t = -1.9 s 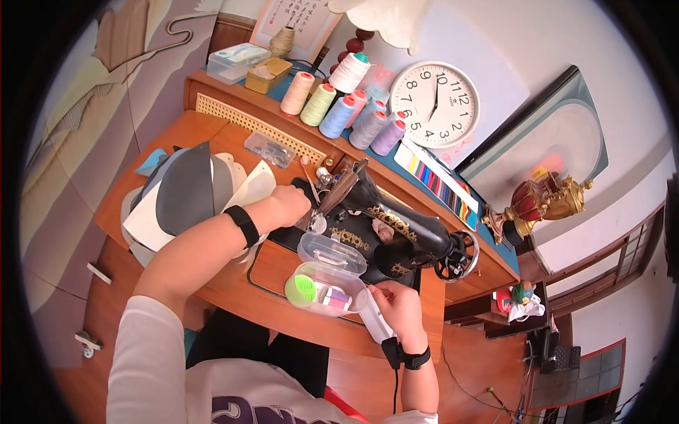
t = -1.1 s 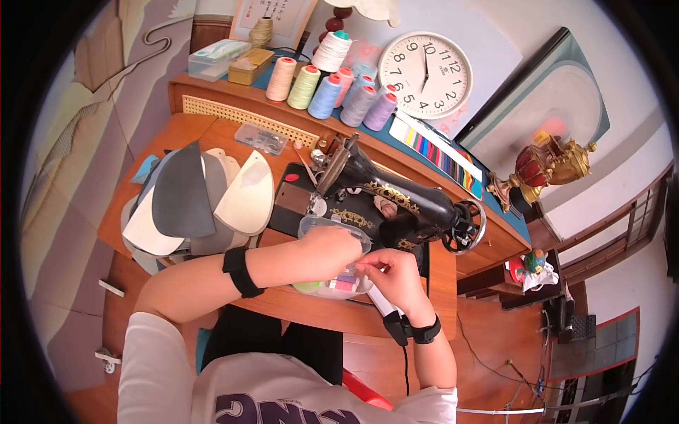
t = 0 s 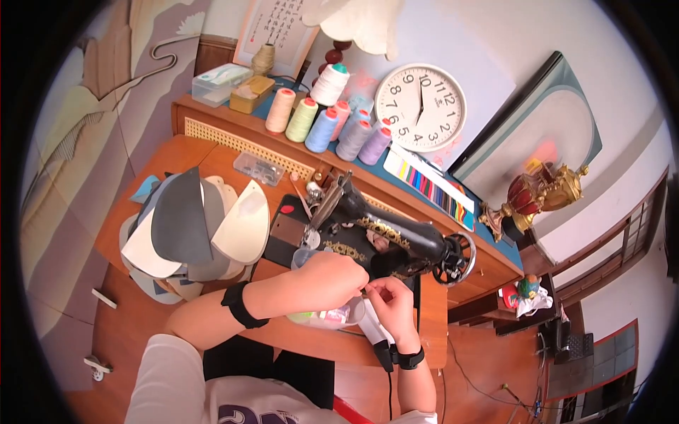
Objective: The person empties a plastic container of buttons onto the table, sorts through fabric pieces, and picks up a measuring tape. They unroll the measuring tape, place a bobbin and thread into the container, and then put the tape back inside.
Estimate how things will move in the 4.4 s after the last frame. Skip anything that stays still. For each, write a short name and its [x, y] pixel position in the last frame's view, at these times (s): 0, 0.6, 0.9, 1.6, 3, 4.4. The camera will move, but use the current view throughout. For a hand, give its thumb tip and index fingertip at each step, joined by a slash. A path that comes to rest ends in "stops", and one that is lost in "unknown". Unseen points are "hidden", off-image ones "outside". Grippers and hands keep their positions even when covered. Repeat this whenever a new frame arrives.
left hand: [357, 294]/[351, 291] [341, 280]/[338, 277] [334, 278]/[334, 279] [334, 283]/[334, 279] [334, 289]/[332, 282] [272, 181]/[278, 181]
right hand: [368, 288]/[369, 287] [356, 269]/[351, 262] [353, 267]/[350, 263] [350, 269]/[350, 264] [352, 267]/[351, 264] [342, 222]/[344, 207]

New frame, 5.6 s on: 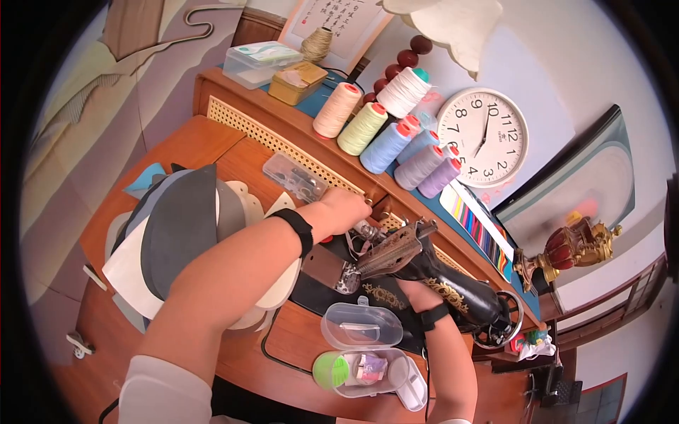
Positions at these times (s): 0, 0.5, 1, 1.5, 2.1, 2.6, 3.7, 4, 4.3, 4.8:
small white thread spool: [362, 227] [327, 234] [361, 396] [330, 385] [328, 382] [358, 375] [347, 381] stops
small blue thread spool: hidden [414, 290] [391, 365] [351, 372] [343, 369] [363, 391] [348, 363] [349, 361] stops
small clear plastic bag: [282, 225] [282, 225] [282, 225] [282, 225] [282, 225] [282, 225] [282, 225] [282, 225] [282, 225] [302, 234]
left hand: [348, 222]/[355, 215] [311, 238]/[312, 223] [338, 401]/[342, 392] [312, 393]/[321, 382] [313, 392]/[320, 378] [346, 387]/[351, 373] [343, 381]/[342, 376] [343, 383]/[342, 376] [346, 334]/[345, 325] [289, 241]/[290, 219]
right hand: [391, 249]/[392, 240] [411, 295]/[421, 285] [391, 373]/[399, 346] [351, 381]/[354, 365] [348, 379]/[352, 368] [370, 385]/[370, 374] [355, 385]/[355, 372] [359, 378]/[360, 372] [399, 361]/[396, 359] [391, 362]/[389, 360]

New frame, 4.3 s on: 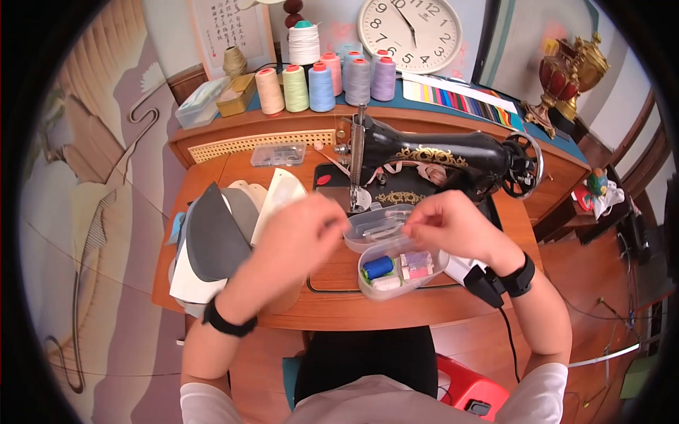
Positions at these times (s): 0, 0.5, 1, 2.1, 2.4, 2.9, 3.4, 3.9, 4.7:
small clear plastic bag: [282, 191] [293, 183] [306, 175] [424, 264] [424, 258] [414, 272] stops
left hand: [339, 228]/[337, 222] [292, 197]/[286, 183] [298, 193]/[286, 184] [409, 278]/[403, 265] [416, 271]/[406, 257] [402, 309]/[404, 284] [395, 301]/[403, 282] [386, 300]/[393, 262] [374, 302]/[352, 217]
right hand: [409, 234]/[408, 235] [408, 242]/[408, 242] [422, 242]/[419, 234] [442, 260]/[442, 253] [445, 246]/[445, 240] [418, 228]/[424, 208] [414, 245]/[417, 219] [413, 242]/[425, 204] [439, 232]/[434, 205]

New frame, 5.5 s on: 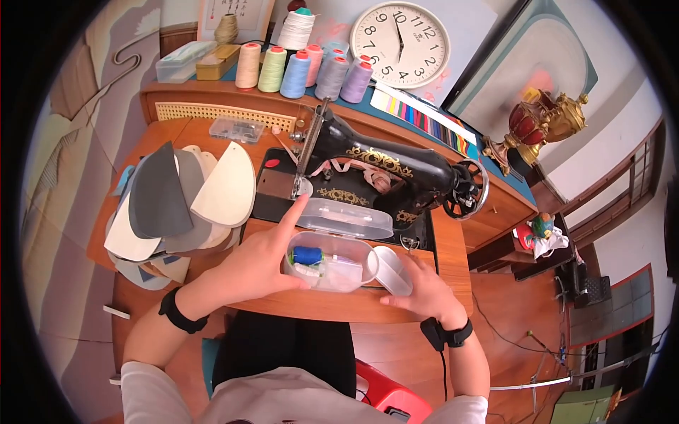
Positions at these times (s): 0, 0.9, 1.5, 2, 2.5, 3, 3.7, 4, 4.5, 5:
white divided tray: [390, 270] [358, 280] [327, 253] [328, 252] [328, 254] [329, 256] [338, 261] stops
left hand: [304, 284]/[300, 195] [306, 285]/[303, 196] [306, 274]/[304, 196] [304, 265]/[304, 196] [302, 263]/[303, 194] [305, 265]/[305, 193] [313, 265]/[307, 185] [326, 228]/[313, 193] stops
right hand: [385, 297]/[399, 255] [378, 313]/[362, 277] [340, 282]/[332, 249] [342, 280]/[334, 249] [342, 282]/[334, 251] [332, 294]/[330, 245] [384, 208]/[376, 195] [377, 196]/[358, 192] [369, 203]/[348, 205] [366, 205]/[348, 207]

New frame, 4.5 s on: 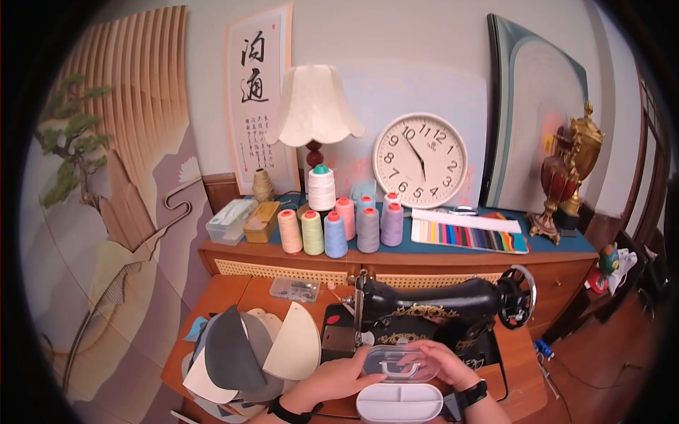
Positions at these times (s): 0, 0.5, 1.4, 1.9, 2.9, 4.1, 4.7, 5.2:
clear plastic box with hinged lid: [399, 404] [399, 403] [399, 403] [398, 404] [392, 405] stops
metal bobbin case: hidden hidden hidden hidden hidden [401, 340] [403, 394] [430, 363]
left hand: [384, 377]/[369, 353] [382, 377]/[364, 351] [378, 378]/[360, 352] [378, 379]/[358, 355] [379, 379]/[359, 365] [376, 379]/[359, 363] [382, 398]/[386, 388] [375, 385]/[374, 377]
right hand: [423, 345]/[405, 349] [421, 347]/[406, 350] [416, 350]/[404, 351] [416, 350]/[404, 350] [391, 361]/[390, 348] [398, 347]/[401, 336] [402, 404]/[402, 388] [426, 374]/[429, 360]

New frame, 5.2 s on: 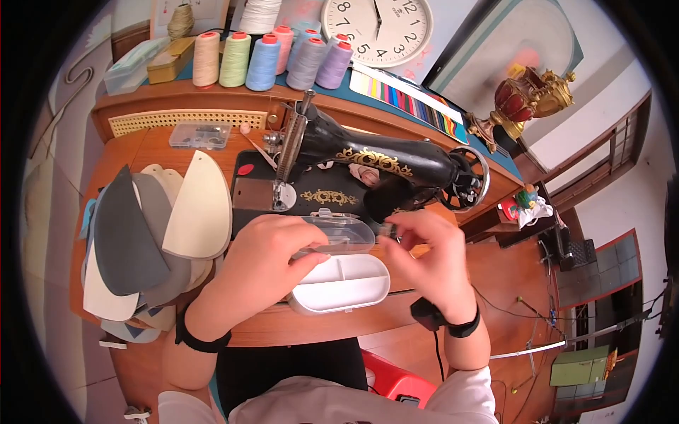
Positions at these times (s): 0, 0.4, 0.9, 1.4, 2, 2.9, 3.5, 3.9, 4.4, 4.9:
clear plastic box with hinged lid: [338, 284] [341, 285] [333, 284] [333, 285] [335, 284] [324, 289] [341, 286] stops
metal bobbin case: [388, 230] [360, 263] [354, 266] stops
red tailor's chalk: [245, 170] [245, 170] [245, 170] [245, 170] [245, 170] [305, 201] [370, 236] [379, 273] [375, 264] [370, 273]
left hand: [319, 258]/[317, 246] [329, 271]/[329, 258] [325, 276]/[325, 267] [325, 276]/[324, 268] [324, 270]/[324, 255] [270, 239]/[257, 230] [324, 273]/[324, 262] [329, 272]/[329, 262] [337, 280]/[337, 265] [336, 289]/[333, 267]
right hand: [384, 245]/[389, 225] [361, 273]/[364, 254] [358, 275]/[352, 259] [357, 280]/[348, 263] [326, 236]/[335, 211] [242, 177]/[237, 177] [373, 237]/[375, 231] [385, 275]/[385, 271] [383, 267]/[381, 264] [379, 270]/[375, 267]

